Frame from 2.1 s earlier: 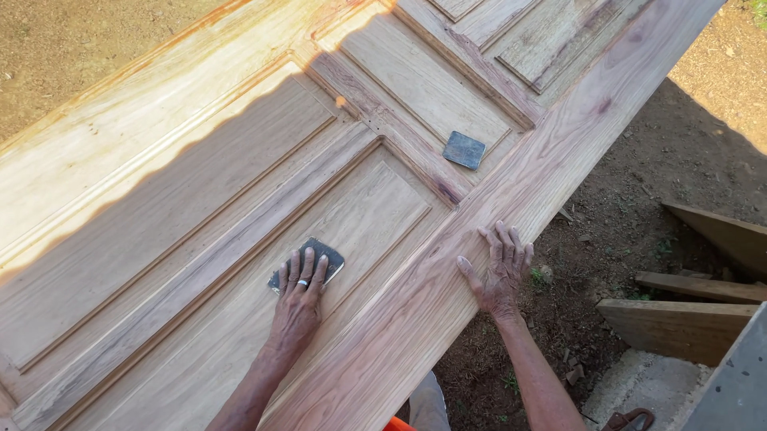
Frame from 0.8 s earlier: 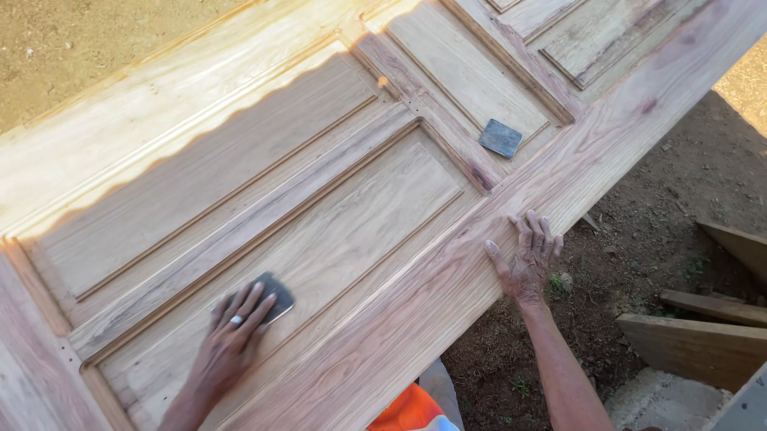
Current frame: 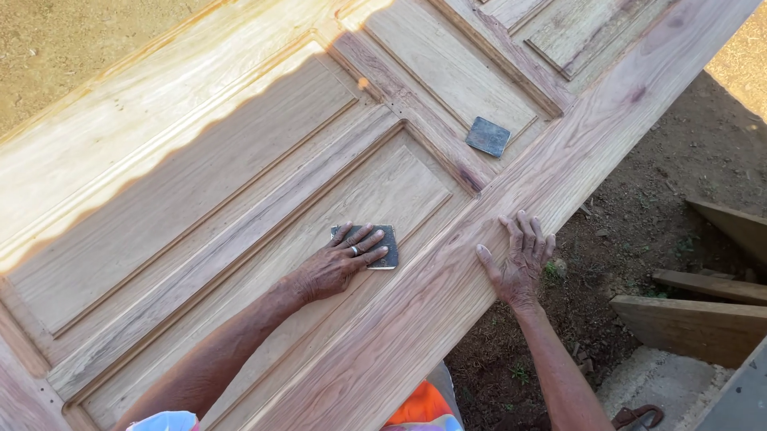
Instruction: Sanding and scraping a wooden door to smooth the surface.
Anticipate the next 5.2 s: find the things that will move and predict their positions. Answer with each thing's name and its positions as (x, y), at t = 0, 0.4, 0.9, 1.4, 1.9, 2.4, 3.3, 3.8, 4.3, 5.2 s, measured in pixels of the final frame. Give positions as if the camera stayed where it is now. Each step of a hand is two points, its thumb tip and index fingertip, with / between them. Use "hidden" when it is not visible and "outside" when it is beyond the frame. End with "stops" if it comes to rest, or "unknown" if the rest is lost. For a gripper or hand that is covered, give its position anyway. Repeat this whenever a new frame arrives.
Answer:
dark sandpaper pad with pale backing: (366, 245) (407, 213) (383, 243) (276, 343) (366, 260) (409, 211) (246, 334) (311, 252) (374, 192) (285, 292)
left hand: (352, 267)/(389, 249) (396, 233)/(427, 213) (373, 264)/(397, 243) (277, 374)/(298, 344) (360, 282)/(386, 261) (409, 235)/(430, 211) (242, 360)/(256, 326) (304, 271)/(322, 241) (369, 210)/(386, 182) (282, 317)/(293, 284)

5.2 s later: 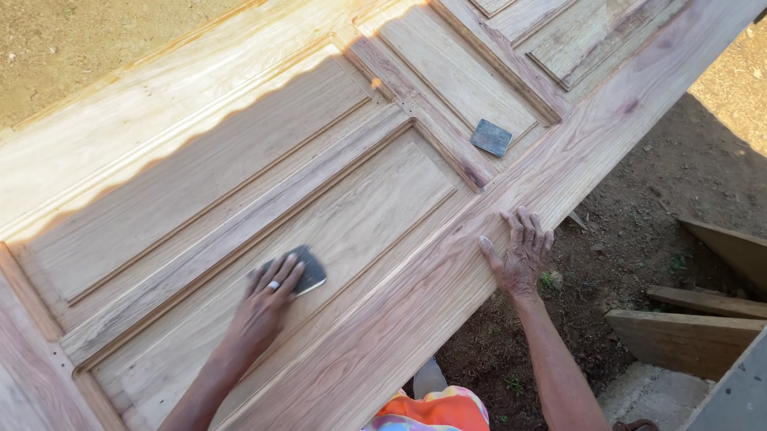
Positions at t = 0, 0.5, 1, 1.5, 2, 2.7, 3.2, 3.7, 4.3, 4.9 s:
dark sandpaper pad with pale backing: (292, 272) (307, 269) (384, 203) (409, 176) (311, 296) (363, 198) (367, 224) (334, 265) (235, 320) (393, 193)
left hand: (289, 296)/(301, 265) (291, 295)/(322, 262) (372, 223)/(400, 198) (406, 194)/(423, 168) (313, 325)/(320, 291) (374, 219)/(358, 187) (380, 247)/(373, 223) (333, 294)/(337, 268) (255, 358)/(262, 318) (398, 223)/(414, 197)

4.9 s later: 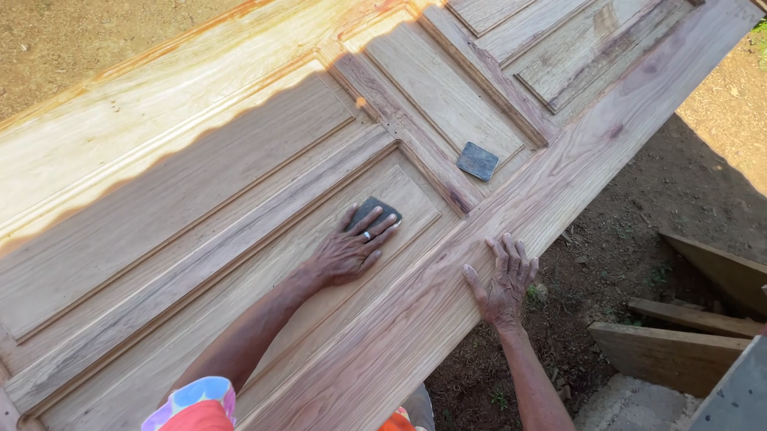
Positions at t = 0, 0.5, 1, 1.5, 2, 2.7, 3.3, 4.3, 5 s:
dark sandpaper pad with pale backing: (374, 220) (372, 235) (231, 356) (344, 263) (416, 206) (262, 336) (394, 220) (206, 351) (404, 182)
left hand: (379, 251)/(395, 225) (381, 270)/(394, 241) (245, 397)/(256, 355) (352, 299)/(367, 268) (424, 239)/(437, 212) (276, 372)/(284, 333) (403, 252)/(414, 223) (238, 379)/(229, 337) (428, 211)/(426, 178)

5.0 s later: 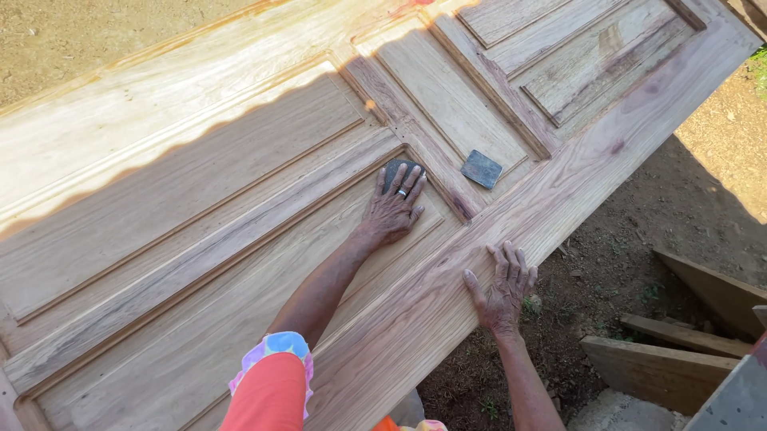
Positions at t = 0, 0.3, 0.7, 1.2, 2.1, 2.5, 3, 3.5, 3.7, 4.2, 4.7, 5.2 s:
dark sandpaper pad with pale backing: (403, 178) (328, 243) (154, 354) (367, 206) (190, 347) (343, 222) (379, 218) (214, 339) (296, 269) (394, 189) (195, 365) (325, 261)
left hand: (425, 208)/(424, 175) (354, 271)/(345, 234) (214, 377)/(180, 334) (395, 244)/(386, 202) (255, 362)/(208, 326) (383, 255)/(361, 211) (412, 241)/(388, 200) (261, 359)/(224, 317) (338, 291)/(310, 248) (430, 213)/(403, 172) (241, 388)/(203, 344) (354, 284)/(335, 244)

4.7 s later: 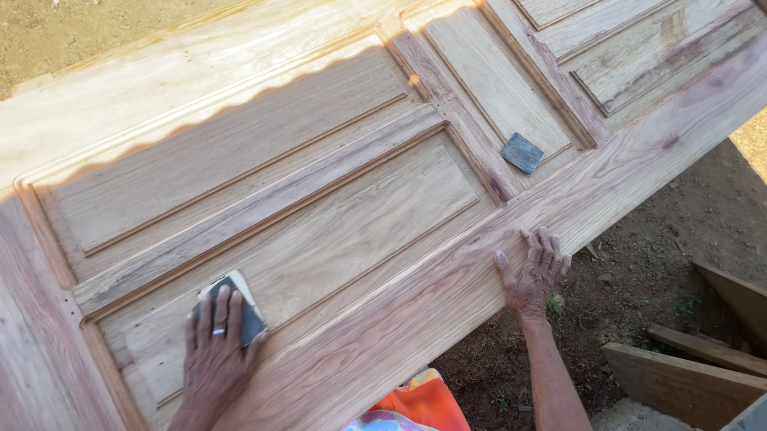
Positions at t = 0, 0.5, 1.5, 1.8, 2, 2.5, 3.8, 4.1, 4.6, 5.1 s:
dark sandpaper pad with pale backing: (230, 311) (356, 230) (245, 286) (297, 258) (375, 216) (445, 175) (397, 185) (422, 172) (313, 282) (349, 269)
left hand: (269, 338)/(238, 293) (381, 255)/(367, 215) (281, 310)/(258, 268) (328, 283)/(309, 241) (403, 243)/(388, 203) (472, 199)/(455, 160) (422, 213)/(411, 172) (446, 200)/(436, 159) (325, 324)/(333, 277) (355, 294)/(339, 238)
right hand: (495, 256)/(526, 231) (496, 255)/(527, 231) (495, 253)/(527, 228) (494, 252)/(526, 227) (494, 252)/(526, 229) (490, 255)/(523, 231) (459, 217)/(475, 205) (473, 209)/(480, 206) (540, 278)/(548, 287) (481, 263)/(532, 268)

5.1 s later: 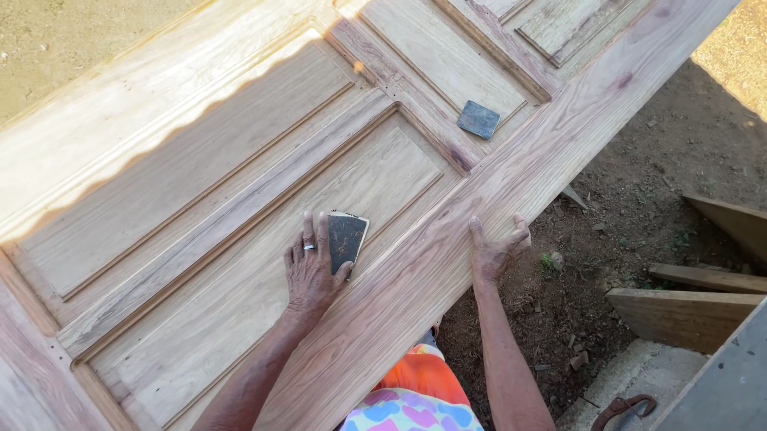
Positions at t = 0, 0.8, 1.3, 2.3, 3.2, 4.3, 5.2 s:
dark sandpaper pad with pale backing: (344, 242) (340, 258) (430, 192) (373, 244) (314, 295) (404, 216) (455, 161)
left hand: (354, 266)/(328, 213) (337, 269)/(328, 258) (420, 193)/(422, 186) (363, 252)/(369, 243) (314, 304)/(309, 294) (392, 220)/(397, 216) (441, 173)/(445, 166)

